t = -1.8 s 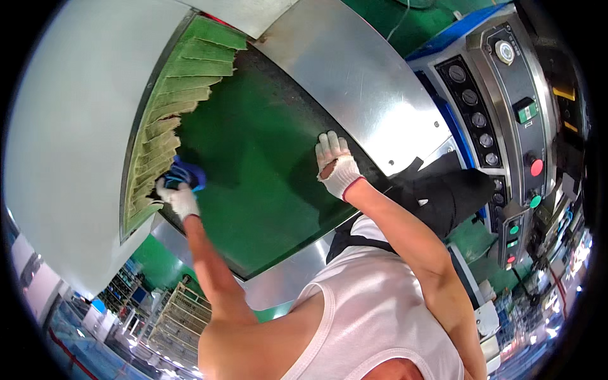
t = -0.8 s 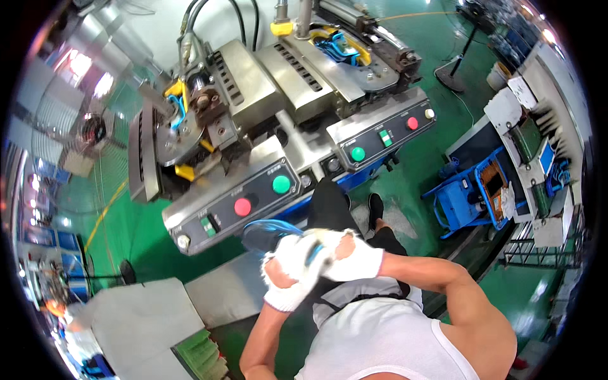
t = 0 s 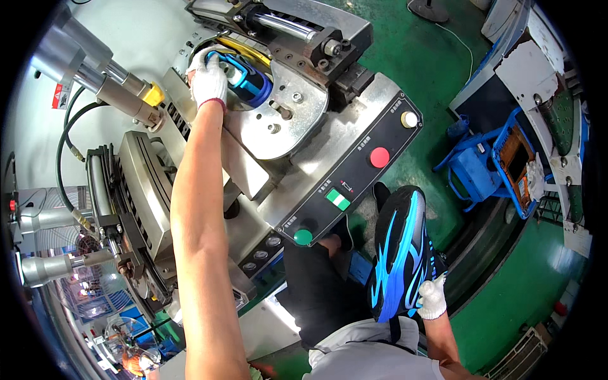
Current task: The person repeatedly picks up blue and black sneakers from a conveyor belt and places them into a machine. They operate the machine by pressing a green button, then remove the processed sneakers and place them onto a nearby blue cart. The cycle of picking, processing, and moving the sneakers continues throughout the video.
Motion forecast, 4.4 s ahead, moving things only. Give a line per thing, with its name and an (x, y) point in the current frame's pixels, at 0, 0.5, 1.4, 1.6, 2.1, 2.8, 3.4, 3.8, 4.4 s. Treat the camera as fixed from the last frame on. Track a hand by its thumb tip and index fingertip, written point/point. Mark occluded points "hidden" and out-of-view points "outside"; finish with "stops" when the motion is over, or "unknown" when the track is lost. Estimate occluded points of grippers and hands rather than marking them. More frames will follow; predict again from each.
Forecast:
blue and black sneaker: (401, 252) (384, 236) (227, 77) (224, 77) (138, 130) stops
blue and black sneaker: (241, 78) (214, 305) (290, 306) (286, 309) (296, 317) (501, 322) (571, 102) hidden hidden
left hand: (212, 55)/(212, 49) (224, 291)/(226, 293) (300, 328)/(307, 320) (298, 327)/(306, 320) (309, 319)/(315, 313) (478, 322)/(501, 325) (399, 295)/(405, 279) (336, 311)/(332, 302) (274, 367)/(269, 365)
right hand: (416, 284)/(423, 267) (425, 227)/(431, 214) (235, 66)/(244, 53) (233, 70)/(246, 52) (272, 244)/(261, 209) (438, 312)/(490, 293) (569, 94)/(564, 91) unknown

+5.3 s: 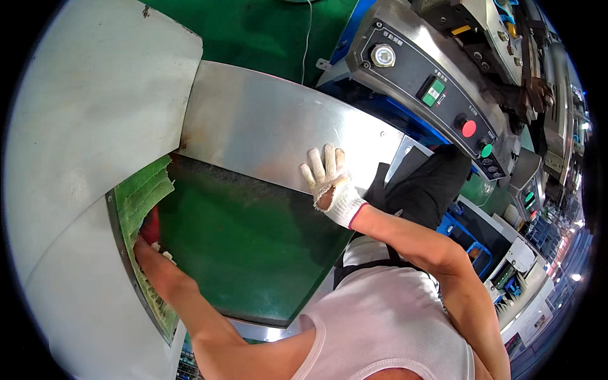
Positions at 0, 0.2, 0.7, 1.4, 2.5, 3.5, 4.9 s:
blue and black sneaker: (505, 6) (505, 6) (505, 6) (505, 6) (369, 128) (295, 146) (505, 290)
blue and black sneaker: hidden hidden (241, 210) (479, 214) (559, 129) outside hidden
left hand: (131, 213)/(128, 220) (134, 210)/(130, 215) (238, 227)/(212, 216) unknown
right hand: (316, 183)/(307, 161) (318, 182)/(307, 158) (314, 200)/(306, 160) (465, 239)/(462, 206) (549, 150)/(545, 139) outside (463, 276)/(478, 261)

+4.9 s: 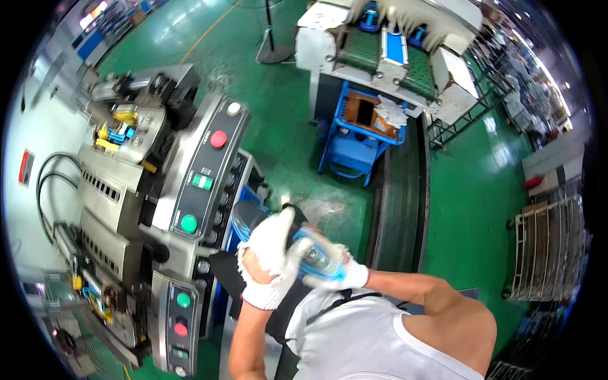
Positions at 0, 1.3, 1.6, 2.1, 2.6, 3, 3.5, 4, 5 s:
blue and black sneaker: (119, 134) (119, 134) (119, 134) (119, 134) (119, 134) (119, 134) (119, 134) (137, 143) (205, 266)
blue and black sneaker: (290, 245) hidden hidden hidden hidden hidden (355, 26) stops
blue and black sneaker: hidden outside outside outside outside outside (207, 354) (289, 210) (193, 124)
left hand: (300, 243)/(287, 223) (262, 350)/(255, 351) outside outside outside outside (235, 332)/(217, 328) (130, 148)/(114, 143) (218, 289)/(214, 273)
right hand: (306, 281)/(298, 238) (284, 184)/(280, 168) (255, 333)/(233, 331) (311, 352)/(294, 355) (314, 352)/(297, 353) outside/(268, 378) (248, 336)/(234, 322) (315, 226)/(314, 217) (215, 139)/(227, 131)

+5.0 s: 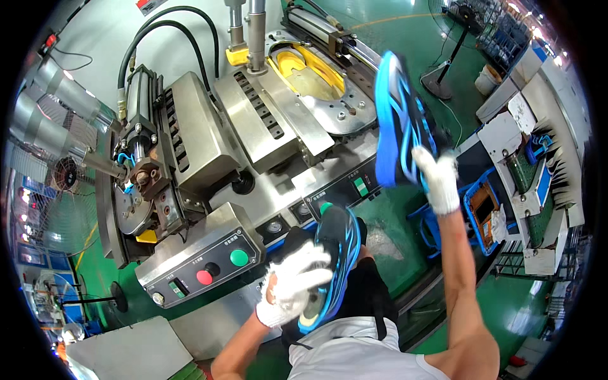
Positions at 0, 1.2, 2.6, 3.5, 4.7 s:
blue and black sneaker: (331, 266) (302, 292) hidden hidden hidden
blue and black sneaker: (404, 123) (295, 59) stops
left hand: (310, 285)/(326, 273) (305, 303)/(316, 293) (351, 296)/(352, 283) outside outside
right hand: (409, 153)/(414, 149) (307, 226)/(306, 190) (541, 209)/(540, 211) (262, 330)/(243, 317) (257, 333)/(243, 322)

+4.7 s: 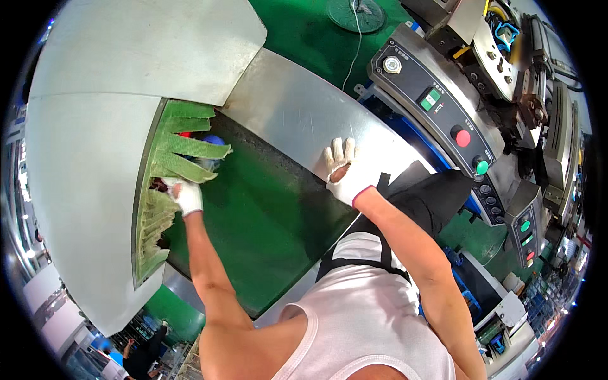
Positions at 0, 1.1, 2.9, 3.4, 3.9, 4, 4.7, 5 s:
blue and black sneaker: (505, 36) (501, 36) (336, 125) (394, 165) (496, 311) (493, 329) (488, 337) hidden
blue and black sneaker: (201, 160) (497, 238) (492, 30) (553, 75) stops
left hand: (187, 175)/(183, 175) (505, 33)/(497, 2) (324, 156)/(314, 130) (342, 144)/(345, 134) (481, 250)/(483, 246) (488, 293)/(497, 293) (436, 259)/(449, 250) (437, 241)/(448, 228)
right hand: (331, 171)/(331, 147) (473, 271)/(477, 230) (485, 15)/(492, 24) (453, 162)/(466, 142) (428, 272)/(465, 256) (453, 293)/(472, 287) (487, 335)/(485, 336) (490, 315)/(484, 323)

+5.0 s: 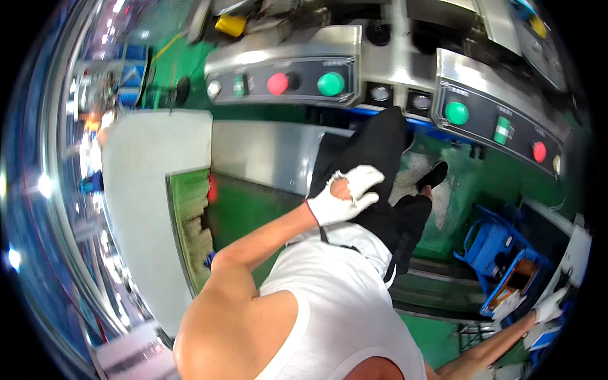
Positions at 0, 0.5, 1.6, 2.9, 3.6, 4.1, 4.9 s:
blue and black sneaker: hidden hidden hidden hidden (508, 15) (552, 64) (365, 148)
blue and black sneaker: (210, 258) (210, 258) (226, 269) (402, 215) (490, 216) (523, 205) (507, 9)
left hand: (375, 197)/(381, 177) (254, 184)/(249, 179) (224, 277)/(219, 277) (413, 166)/(450, 130) unknown
right hand: (559, 279)/(556, 292) (373, 164)/(381, 131) (292, 211)/(288, 197) (386, 213)/(406, 193) (451, 243)/(447, 256) (497, 231)/(507, 228) (503, 6)/(515, 11)

